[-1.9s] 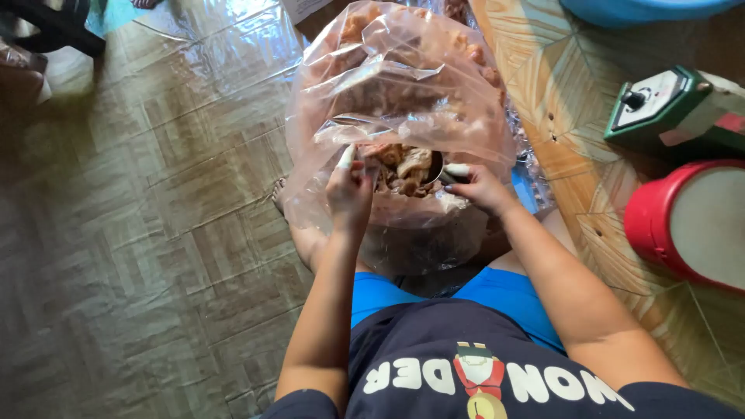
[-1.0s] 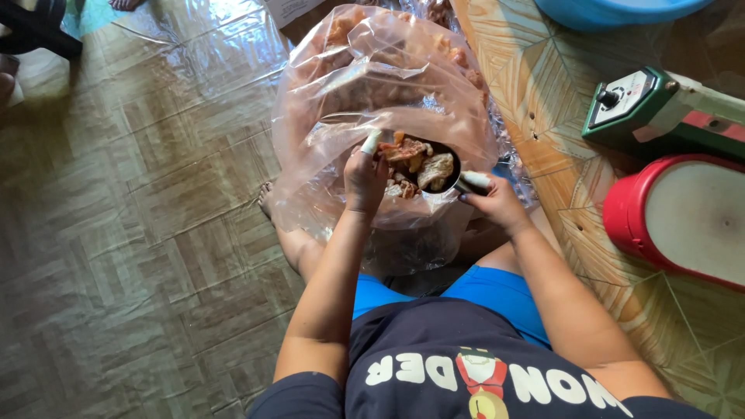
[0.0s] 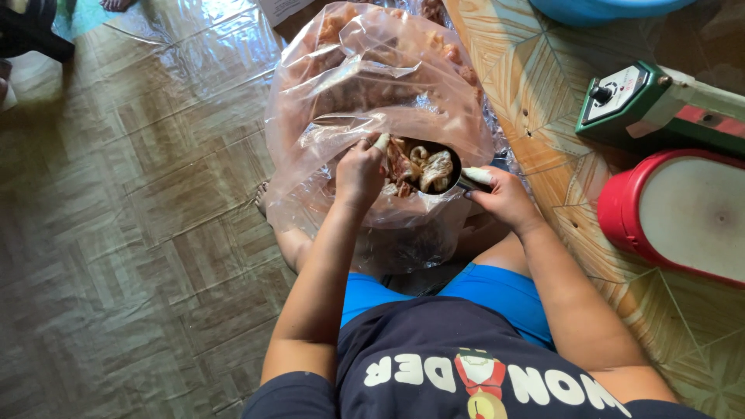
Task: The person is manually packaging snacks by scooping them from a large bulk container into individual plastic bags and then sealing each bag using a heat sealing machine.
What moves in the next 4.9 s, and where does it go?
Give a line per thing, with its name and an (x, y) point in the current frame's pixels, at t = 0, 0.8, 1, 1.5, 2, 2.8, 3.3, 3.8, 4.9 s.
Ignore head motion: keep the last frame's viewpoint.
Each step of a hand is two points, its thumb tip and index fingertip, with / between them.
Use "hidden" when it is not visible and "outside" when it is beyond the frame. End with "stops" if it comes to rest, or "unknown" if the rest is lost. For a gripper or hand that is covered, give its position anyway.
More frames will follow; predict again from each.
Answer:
metal scoop: (433, 166) (409, 165) (406, 164) (419, 159) hidden hidden (381, 148) stops
small clear snack bag: (391, 165) (389, 165) (389, 165) (366, 156) (367, 155) (367, 162) (411, 170) (399, 182) (456, 117)
left hand: (380, 160)/(389, 136) (383, 162)/(382, 154) (379, 166)/(381, 152) (355, 152)/(351, 156) (357, 158)/(349, 164) (354, 157)/(354, 154) (422, 204)/(416, 176) (391, 216)/(387, 174) (442, 160)/(428, 144)
right hand: (463, 198)/(464, 178) (434, 180)/(443, 177) (432, 174)/(434, 169) (455, 176)/(466, 174) (387, 163)/(391, 133) (385, 188)/(382, 173) (416, 166)/(424, 169) (405, 195)/(411, 167) (451, 192)/(468, 127)

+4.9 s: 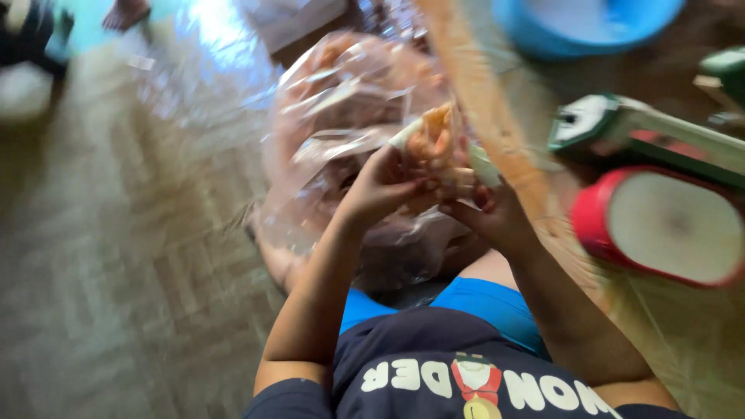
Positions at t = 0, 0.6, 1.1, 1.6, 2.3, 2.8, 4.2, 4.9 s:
small clear snack bag: (438, 145) outside outside outside (713, 105) (664, 152) (706, 183) (724, 175)
green heat sealer with lever arm: (658, 137) (658, 137) (658, 137) (658, 137) (658, 137) (658, 137) outside outside
left hand: (426, 183)/(413, 169) outside outside outside (592, 73)/(581, 34) (642, 77)/(639, 64) outside/(708, 53) outside/(708, 50)
right hand: (434, 213)/(449, 155) outside outside outside outside (719, 79)/(704, 68) outside outside

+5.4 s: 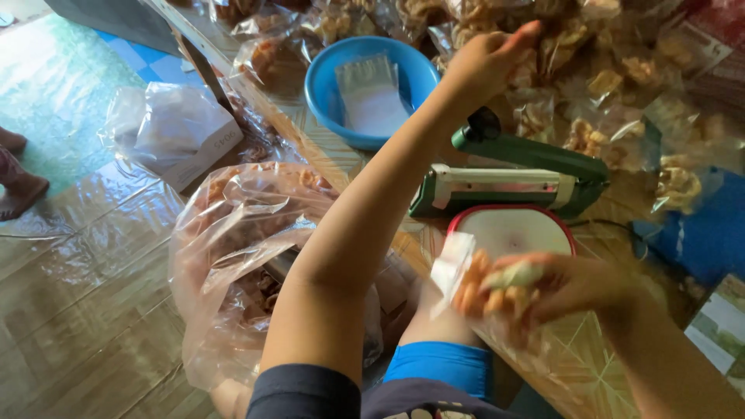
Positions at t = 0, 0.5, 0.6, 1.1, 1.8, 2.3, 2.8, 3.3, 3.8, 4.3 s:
metal scoop: (283, 261) (283, 261) (283, 261) (283, 261) (298, 256) (310, 273) (311, 287) (293, 288) (286, 276) (320, 278)
small clear snack bag: hidden (371, 111) (368, 96) (343, 120) (204, 369) (238, 356) (222, 341) (216, 328) (222, 310) (279, 278)
left hand: (527, 39)/(501, 81) (401, 148)/(395, 147) (391, 139)/(400, 131) (308, 146)/(311, 120) (213, 365)/(202, 357) (238, 347)/(242, 340) (231, 352)/(228, 331) (221, 336)/(201, 318) (229, 323)/(218, 306) (282, 283)/(278, 280)
right hand: (533, 324)/(492, 294) outside (524, 81)/outside (359, 310)/(343, 291) (331, 260)/(333, 256) (332, 256)/(334, 259) (342, 281)/(339, 276) (319, 299)/(316, 291) (317, 295)/(313, 276) (363, 295)/(357, 277)

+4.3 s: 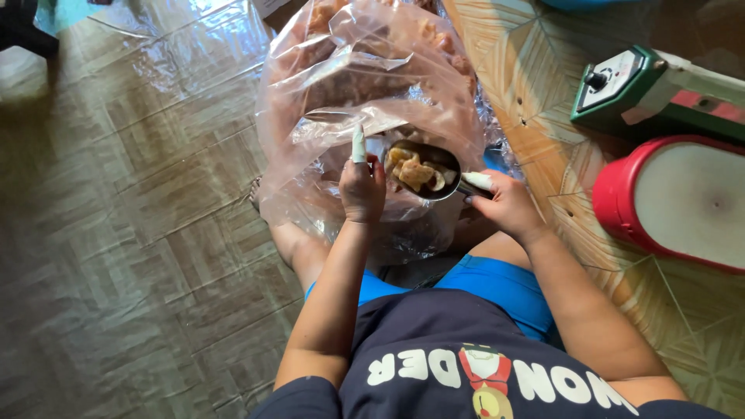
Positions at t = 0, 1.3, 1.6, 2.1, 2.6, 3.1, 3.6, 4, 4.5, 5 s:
metal scoop: (425, 170) (400, 167) (417, 167) (394, 177) (384, 170) (394, 165) (422, 169) (422, 176) (414, 171) (393, 153)
small clear snack bag: (375, 157) (376, 162) (361, 158) (343, 162) (335, 155) (331, 158) (355, 162) (378, 168) (377, 164) (344, 157)
left hand: (377, 163)/(375, 159) (373, 160)/(371, 156) (342, 152)/(346, 143) (323, 162)/(335, 161) (310, 167)/(317, 147) (306, 168)/(308, 141) (338, 170)/(338, 144) (367, 174)/(376, 150) (366, 171)/(366, 162) (326, 160)/(320, 167)
right hand: (468, 203)/(467, 181) (436, 178)/(437, 176) (459, 179)/(463, 179) (421, 190)/(425, 188) (410, 191)/(416, 185) (416, 193)/(421, 175) (447, 202)/(453, 180) (455, 207)/(459, 186) (452, 193)/(462, 182) (413, 180)/(416, 159)

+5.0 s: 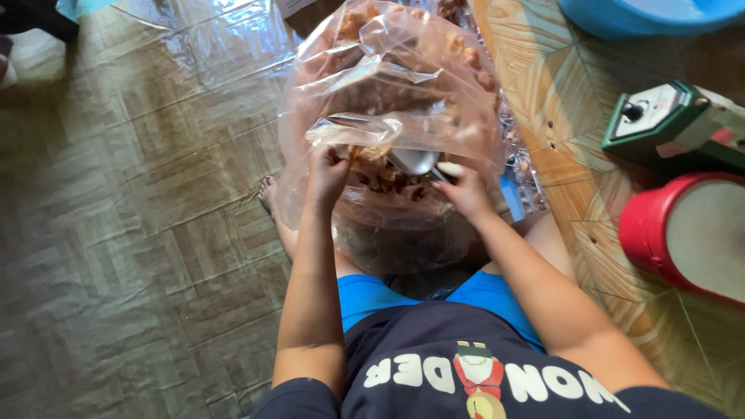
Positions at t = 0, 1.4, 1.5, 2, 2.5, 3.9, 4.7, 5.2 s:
metal scoop: (416, 159) hidden hidden (396, 148) stops
small clear snack bag: (367, 158) (380, 179) (402, 195) (410, 183) (340, 198) (382, 197) (378, 173) outside
left hand: (348, 159)/(342, 166) (359, 155)/(366, 143) (364, 150)/(373, 125) (390, 225)/(387, 177) (316, 224)/(317, 206) (374, 195)/(370, 165) (352, 191)/(349, 168) outside
right hand: (432, 188)/(438, 167) (389, 188)/(388, 163) (404, 184)/(406, 161) (432, 163)/(442, 140) (400, 171)/(407, 149) (411, 218)/(407, 170) (398, 186)/(412, 156) outside

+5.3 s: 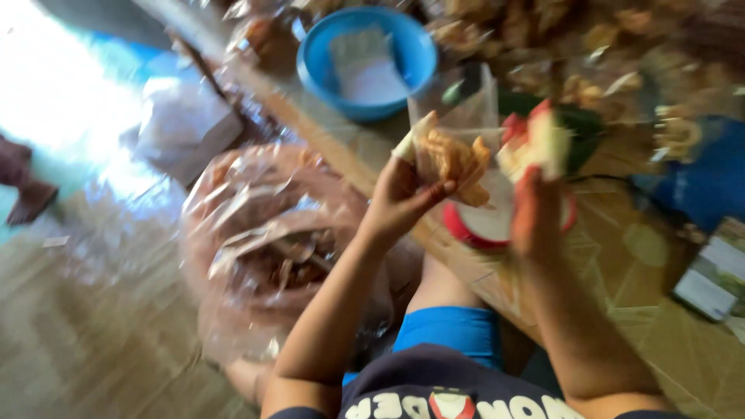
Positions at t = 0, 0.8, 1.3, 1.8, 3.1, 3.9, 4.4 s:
small clear snack bag: (455, 145) (541, 165) (558, 164) (559, 164) (510, 182) (510, 178) (513, 164)
green heat sealer with lever arm: (565, 137) (565, 137) (565, 137) (565, 137) (505, 134) (532, 133) (531, 115)
left hand: (457, 189)/(434, 117) (547, 163)/(527, 110) (555, 134)/(558, 99) (576, 151)/(579, 122) (464, 132)/(469, 118) (516, 84)/(474, 98) (508, 55)/(475, 88)
right hand: (522, 176)/(525, 129) (563, 176)/(547, 166) (582, 149)/(612, 118) (569, 161)/(605, 125) (511, 126)/(503, 121) (518, 108)/(513, 96) (543, 174)/(521, 146)

